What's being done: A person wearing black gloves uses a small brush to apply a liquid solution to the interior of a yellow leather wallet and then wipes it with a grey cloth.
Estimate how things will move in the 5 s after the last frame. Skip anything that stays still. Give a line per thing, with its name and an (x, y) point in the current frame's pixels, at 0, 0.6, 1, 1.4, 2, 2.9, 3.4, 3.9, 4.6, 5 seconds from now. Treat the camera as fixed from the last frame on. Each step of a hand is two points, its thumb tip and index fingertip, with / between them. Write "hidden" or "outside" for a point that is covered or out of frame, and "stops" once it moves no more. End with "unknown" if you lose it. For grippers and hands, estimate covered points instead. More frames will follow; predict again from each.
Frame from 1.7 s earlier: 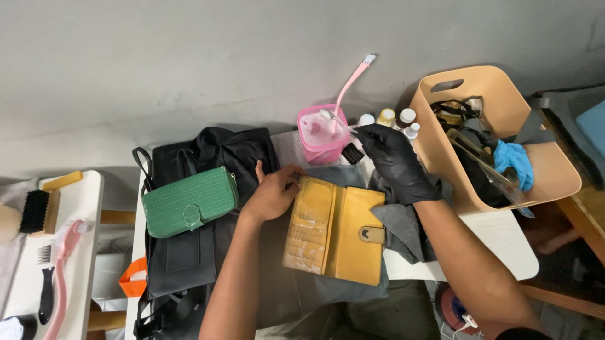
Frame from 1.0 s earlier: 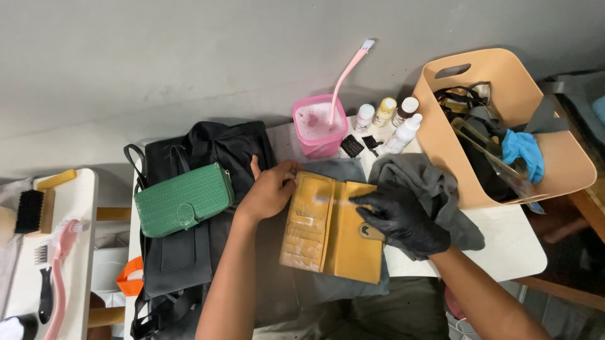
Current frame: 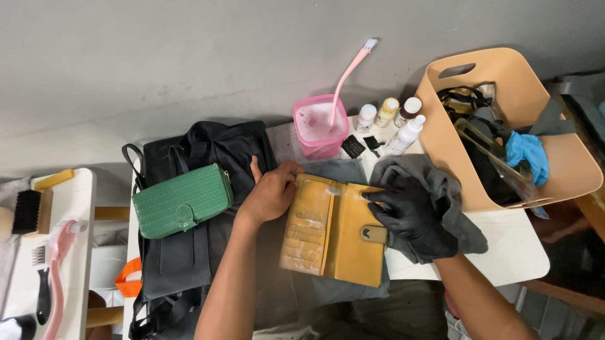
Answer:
small clear toothbrush: (349, 194) (348, 219) (353, 196) (352, 212) (350, 225) (342, 256) (333, 238) (330, 220) (345, 204) (345, 199)
right hand: (369, 203)/(365, 197) (364, 222)/(361, 217) (372, 201)/(366, 195) (370, 222)/(367, 213) (374, 235)/(369, 230) (362, 255)/(364, 253) (357, 243)/(351, 237) (352, 224)/(350, 220) (362, 219)/(358, 211) (360, 214)/(358, 206)

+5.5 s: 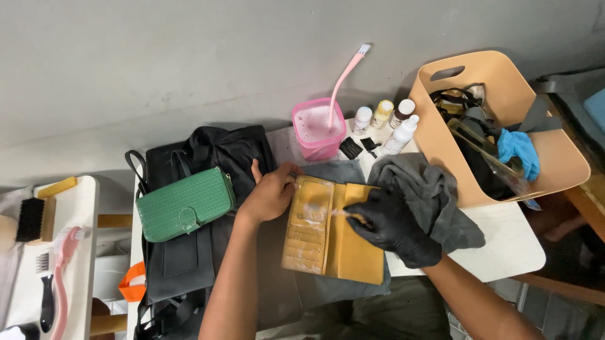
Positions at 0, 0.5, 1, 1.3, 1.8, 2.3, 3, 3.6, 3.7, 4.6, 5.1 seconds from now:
small clear toothbrush: (331, 212) (322, 217) (319, 219) (319, 198) (320, 196) (324, 185) (325, 180) (331, 187) (331, 186) (342, 177) (338, 187)
left hand: (294, 185)/(301, 175) (294, 185)/(301, 176) (294, 183)/(302, 175) (293, 182)/(303, 175) (292, 183)/(302, 176) (292, 185)/(303, 175) (294, 200)/(302, 161) stops
right hand: (348, 220)/(346, 214) (342, 219)/(342, 215) (336, 218)/(337, 215) (336, 205)/(336, 203) (338, 203)/(337, 201) (340, 189)/(337, 187) (343, 188)/(340, 185) (346, 194)/(346, 190) (346, 191)/(350, 191) (356, 183)/(356, 182) (353, 190)/(354, 186)

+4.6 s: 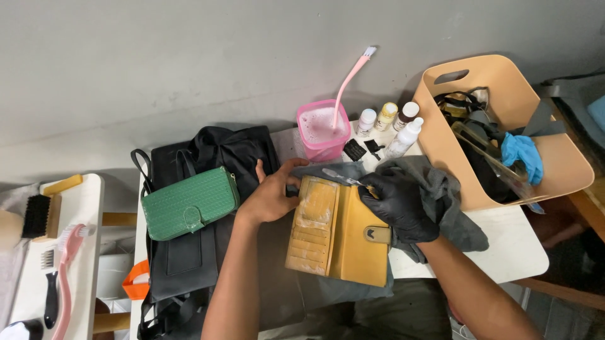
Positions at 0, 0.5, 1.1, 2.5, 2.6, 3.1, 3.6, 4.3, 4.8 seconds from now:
small clear toothbrush: (345, 178) (341, 188) (339, 190) (318, 211) (316, 233) (314, 240) (316, 233) (314, 233) (334, 249)
left hand: (297, 202)/(310, 164) (297, 203)/(308, 164) (296, 203)/(309, 164) (299, 191)/(311, 162) stops
right hand: (359, 185)/(360, 184) (357, 191)/(358, 187) (354, 195)/(354, 192) (338, 213)/(337, 213) (335, 233)/(339, 234) (337, 244)/(340, 244) (336, 242)/(338, 240) (336, 240)/(334, 234) (354, 252)/(351, 246)

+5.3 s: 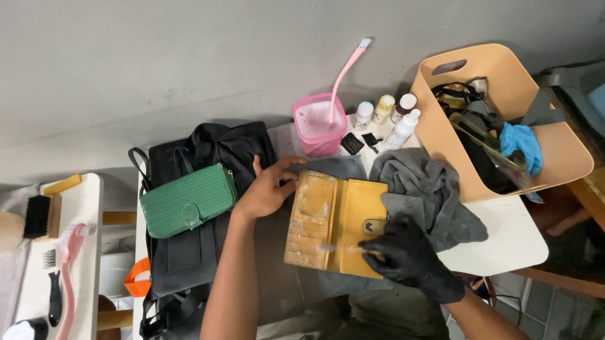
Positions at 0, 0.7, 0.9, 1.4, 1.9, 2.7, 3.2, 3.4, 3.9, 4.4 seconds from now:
small clear toothbrush: (342, 248) (341, 266) (340, 263) (335, 217) hidden hidden (335, 125) stops
grey cloth: (425, 196) (425, 196) (425, 196) (425, 196) (425, 196) (494, 245) (431, 225) (379, 244) (424, 236) (415, 233)
right hand: (363, 251)/(360, 245) (363, 261)/(364, 257) (361, 261)/(363, 253) (358, 227)/(360, 219) (388, 159)/(393, 132) (499, 223)/(489, 213) (446, 189)/(436, 178) (388, 182)/(387, 173) (454, 202)/(459, 206) (459, 196)/(452, 177)

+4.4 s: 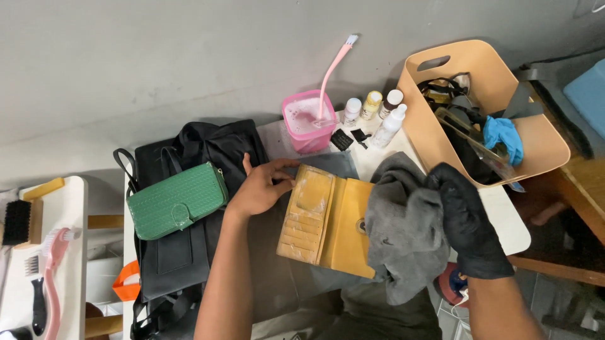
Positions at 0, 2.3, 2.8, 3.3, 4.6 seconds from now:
grey cloth: (406, 227) (440, 241) (450, 239) (461, 237) (539, 282)
left hand: (292, 181)/(299, 166) (293, 183)/(300, 167) (292, 188)/(296, 162) (292, 184)/(297, 165) (427, 215)/(446, 203)
right hand: (448, 189)/(440, 171) (566, 233)/(571, 241) unknown

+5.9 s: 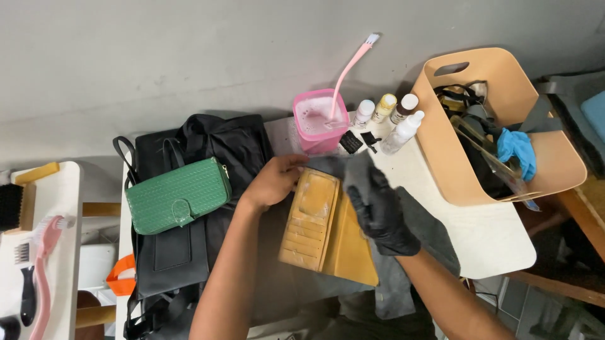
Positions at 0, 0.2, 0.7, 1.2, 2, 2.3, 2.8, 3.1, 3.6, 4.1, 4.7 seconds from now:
yellow leather wallet: (333, 227) (331, 228) (328, 210) (331, 229) (331, 229) (324, 242) (320, 211) (326, 230) (326, 222) (325, 228) (314, 222)
grey cloth: (411, 241) (410, 233) (400, 227) (389, 242) (394, 242) (403, 235) (386, 234) (397, 231) (391, 233) (404, 224) (396, 240)
left hand: (301, 170)/(310, 162) (306, 172)/(310, 167) (301, 172)/(312, 175) (304, 171)/(310, 166) (305, 173)/(312, 162) (298, 177)/(308, 154) (300, 174)/(306, 156) (299, 174)/(306, 156) (297, 174)/(305, 158) stops
right hand: (354, 192)/(360, 180) (327, 201)/(324, 173) (325, 285)/(305, 268) (371, 178)/(372, 169) (312, 206)/(301, 182) (304, 215)/(296, 188) (298, 288)/(278, 268) (300, 289)/(283, 262) (388, 238)/(379, 234) (337, 223)/(334, 194) (341, 264)/(322, 239)

